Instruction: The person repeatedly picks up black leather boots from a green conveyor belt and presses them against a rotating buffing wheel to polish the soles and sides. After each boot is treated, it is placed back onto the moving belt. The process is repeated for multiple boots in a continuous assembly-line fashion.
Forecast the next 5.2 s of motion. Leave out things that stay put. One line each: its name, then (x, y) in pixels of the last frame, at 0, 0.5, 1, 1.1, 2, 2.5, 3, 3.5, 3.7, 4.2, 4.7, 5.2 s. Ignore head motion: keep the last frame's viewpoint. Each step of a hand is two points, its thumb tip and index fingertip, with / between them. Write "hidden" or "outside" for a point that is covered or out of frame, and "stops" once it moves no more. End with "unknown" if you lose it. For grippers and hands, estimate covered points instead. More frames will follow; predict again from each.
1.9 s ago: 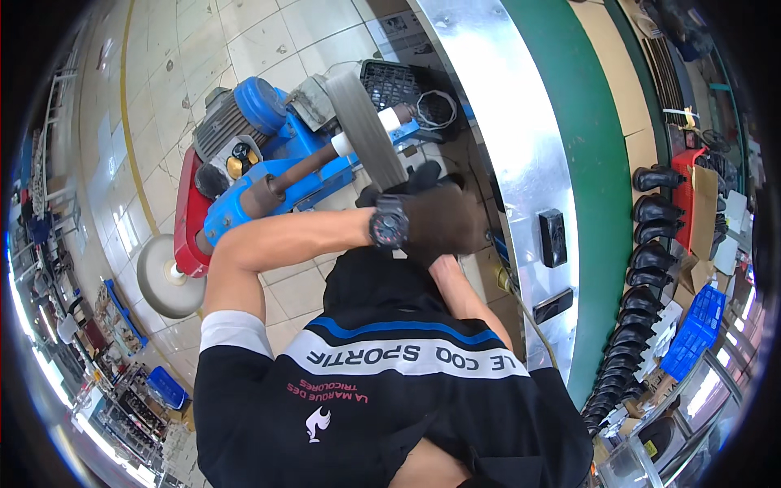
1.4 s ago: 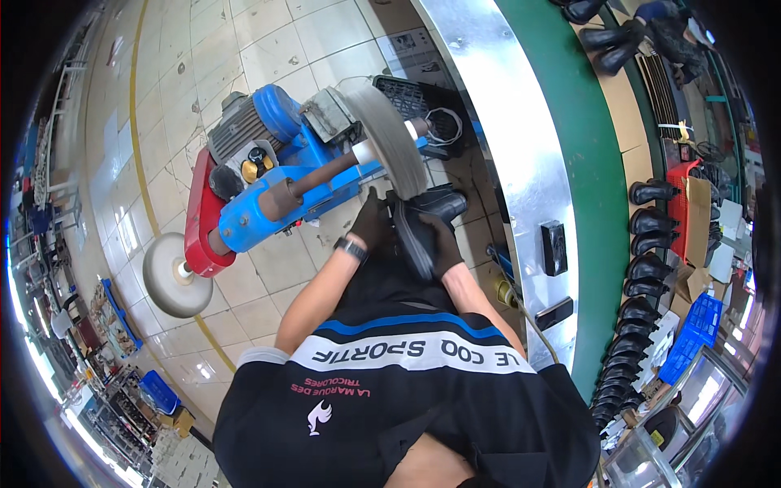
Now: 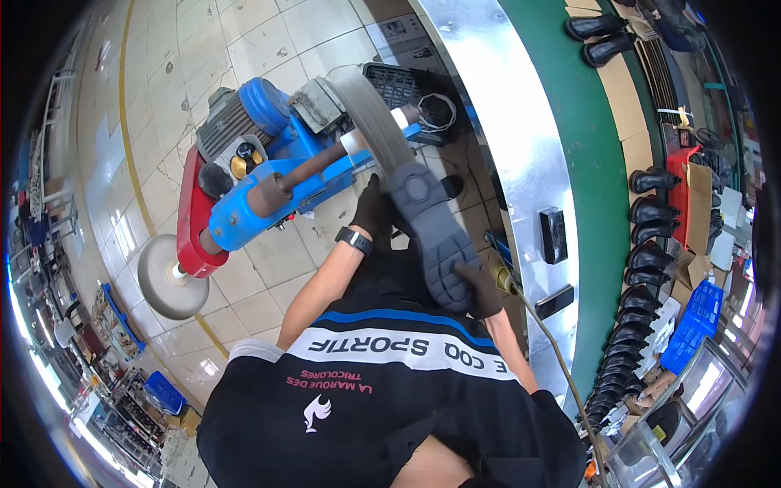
black leather ankle boot: (433, 232) (431, 214) (413, 213) (407, 204) (585, 196) (667, 167) (651, 169) stops
black leather ankle boot: (607, 50) (607, 50) (607, 50) (607, 50) (607, 50) (607, 50) (606, 49) (613, 105) (597, 152) (497, 273) (440, 216) (441, 240)
left hand: (396, 189)/(405, 180) (409, 204)/(410, 175) (380, 191)/(392, 187) (380, 199)/(382, 185) (490, 173)/(494, 170) (468, 94)/(486, 105) (445, 145)/(456, 152) (532, 107)/(522, 109) (528, 117)/(541, 140) (420, 194)/(457, 205) (375, 158)/(408, 153) (410, 203)/(415, 184)
right hand: (455, 266)/(446, 240) (469, 233)/(434, 229) (447, 223)/(414, 227) (437, 203)/(409, 206) (576, 199)/(578, 197) (643, 172)/(644, 175) (583, 43)/(605, 60) (572, 102)/(592, 97) (576, 193)/(599, 155) (537, 306)/(514, 260) (445, 222)/(431, 224) (447, 288)/(456, 257)

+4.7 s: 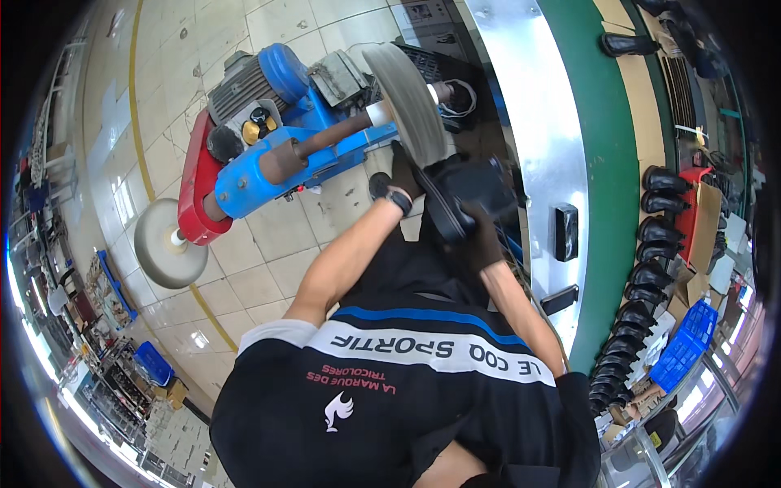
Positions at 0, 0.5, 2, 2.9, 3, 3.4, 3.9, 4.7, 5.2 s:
black leather ankle boot: (461, 199) (460, 223) (439, 191) (457, 212) (447, 208) (420, 194) (459, 184) (428, 220) (437, 203)
left hand: (398, 134)/(432, 133) (432, 182)/(436, 164) (414, 145)/(414, 147) (402, 204)/(398, 189) (396, 176)/(404, 179) (409, 171)/(419, 174) (417, 169)/(426, 159) (379, 169)/(394, 168) (386, 170)/(395, 164)
right hand: (466, 205)/(450, 206) (459, 273)/(470, 243) (442, 205)/(441, 196) (457, 201)/(444, 207) (447, 196)/(433, 203) (416, 165)/(410, 180) (457, 182)/(442, 189) (424, 216)/(415, 221) (444, 258)/(471, 204)

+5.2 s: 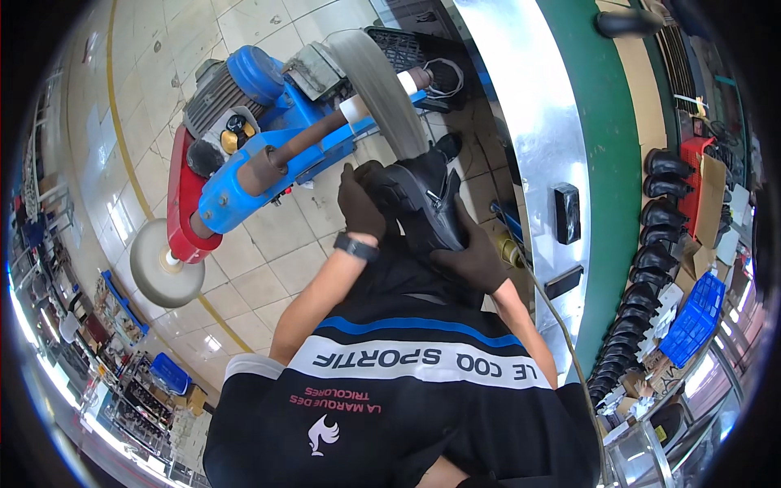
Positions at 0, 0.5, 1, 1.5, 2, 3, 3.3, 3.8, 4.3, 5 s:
black leather ankle boot: (423, 201) (447, 214) (441, 191) (421, 190) (411, 165) (652, 126) (665, 141) stops
black leather ankle boot: (627, 23) (627, 23) (627, 23) (627, 23) (627, 23) (627, 23) (638, 36) (668, 102) (637, 237) (459, 210)
left hand: (368, 169)/(378, 160) (412, 172)/(413, 153) (404, 170)/(408, 146) (376, 181)/(385, 160) (368, 195)/(367, 184) (485, 79)/(482, 88) (501, 110)/(487, 112) (592, 71)/(576, 64) (523, 146)/(540, 165) (388, 130)/(417, 123)
right hand: (438, 257)/(462, 195) (464, 239)/(459, 207) (480, 200)/(442, 193) (450, 186)/(416, 186) (415, 159)/(426, 143) (627, 122)/(627, 141) (613, 24)/(625, 50) (621, 90)/(634, 84) (624, 285)/(627, 206) (474, 223)/(458, 215)

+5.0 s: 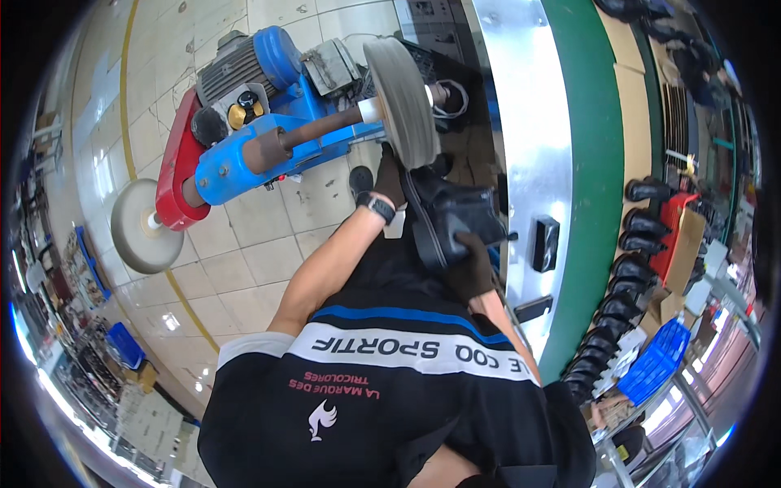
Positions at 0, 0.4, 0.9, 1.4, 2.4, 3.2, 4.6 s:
black leather ankle boot: (451, 220) (441, 215) (399, 199) (454, 193) (396, 180) (448, 169) (411, 204)
left hand: (393, 136)/(421, 135) (402, 149)/(414, 143) (397, 163)/(417, 165) (391, 145)/(404, 139) (356, 129)/(362, 116) (454, 241)/(465, 236) (365, 207)/(369, 173)
right hand: (461, 236)/(446, 226) (434, 238)/(433, 216) (408, 213)/(401, 175) (453, 205)/(443, 196) (426, 179)/(416, 187) (428, 171)/(408, 168) (394, 260)/(435, 199)

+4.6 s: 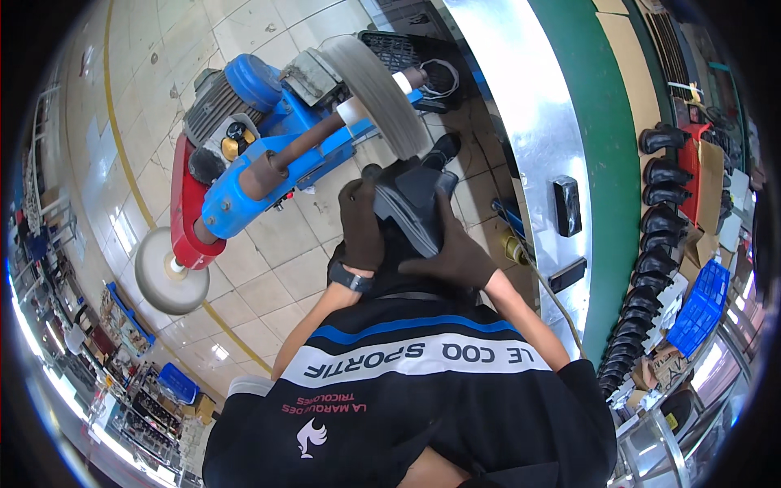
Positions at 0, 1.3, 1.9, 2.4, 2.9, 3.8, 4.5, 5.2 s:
black leather ankle boot: (412, 201) (410, 184) (674, 153) (669, 132) (662, 133) stops
black leather ankle boot: hidden hidden hidden hidden hidden (684, 140) (495, 282) (482, 267)
left hand: (374, 210)/(368, 176) (366, 185)/(375, 178) (622, 73)/(622, 87) (562, 90)/(564, 83) (504, 86)/(500, 117) (606, 114)/(605, 131) (434, 226)/(455, 217) (284, 167)/(333, 123)
right hand: (411, 259)/(442, 188) (433, 210)/(437, 205) (622, 179)/(616, 175) (641, 132)/(635, 125) (613, 43)/(606, 46) (591, 152)/(607, 127) (534, 299)/(525, 257) (437, 309)/(440, 223)

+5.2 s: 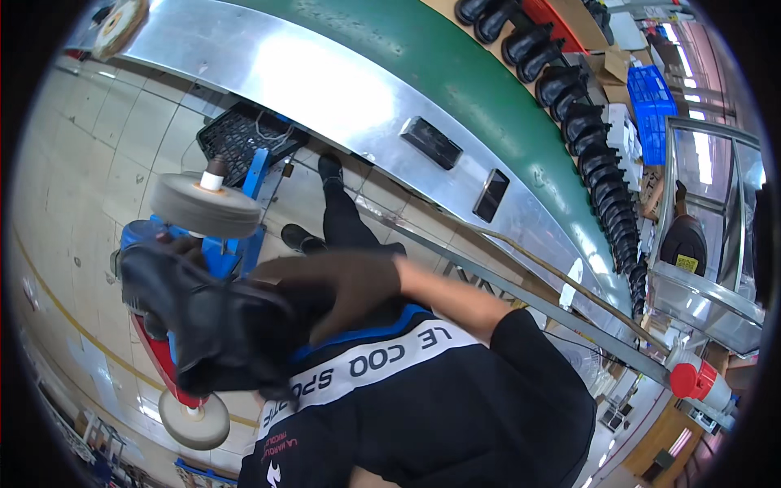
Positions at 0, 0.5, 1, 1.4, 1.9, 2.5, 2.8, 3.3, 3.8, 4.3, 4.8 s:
black leather ankle boot: (473, 9) (473, 9) (473, 9) (473, 9) (473, 9) (473, 9) (473, 9) (473, 9) (473, 12) outside outside
black leather ankle boot: (214, 320) (163, 389) (166, 420) (160, 402) (170, 357) (276, 183) (340, 185) (355, 170) (384, 7) outside (316, 95)
black polishing wax block: (431, 143) (421, 148) (281, 219) (278, 220) (267, 228) (400, 126) (408, 127) stops
left hand: (163, 307)/(177, 252) (145, 393)/(139, 351) (162, 412)/(151, 375) (156, 397)/(145, 362) (141, 359)/(135, 326) (202, 200)/(169, 188) (266, 198)/(271, 181) (259, 176)/(279, 166) (253, 132)/(273, 125) (274, 95)/(293, 103) (199, 126)/(254, 113)
right hand: (316, 336)/(260, 275) (419, 160)/(435, 133) (289, 238)/(281, 195) (288, 240)/(282, 196) (278, 252)/(271, 210) (400, 152)/(412, 115) (395, 279)/(376, 219) (409, 155)/(393, 126) (466, 2)/(489, 21) outside outside

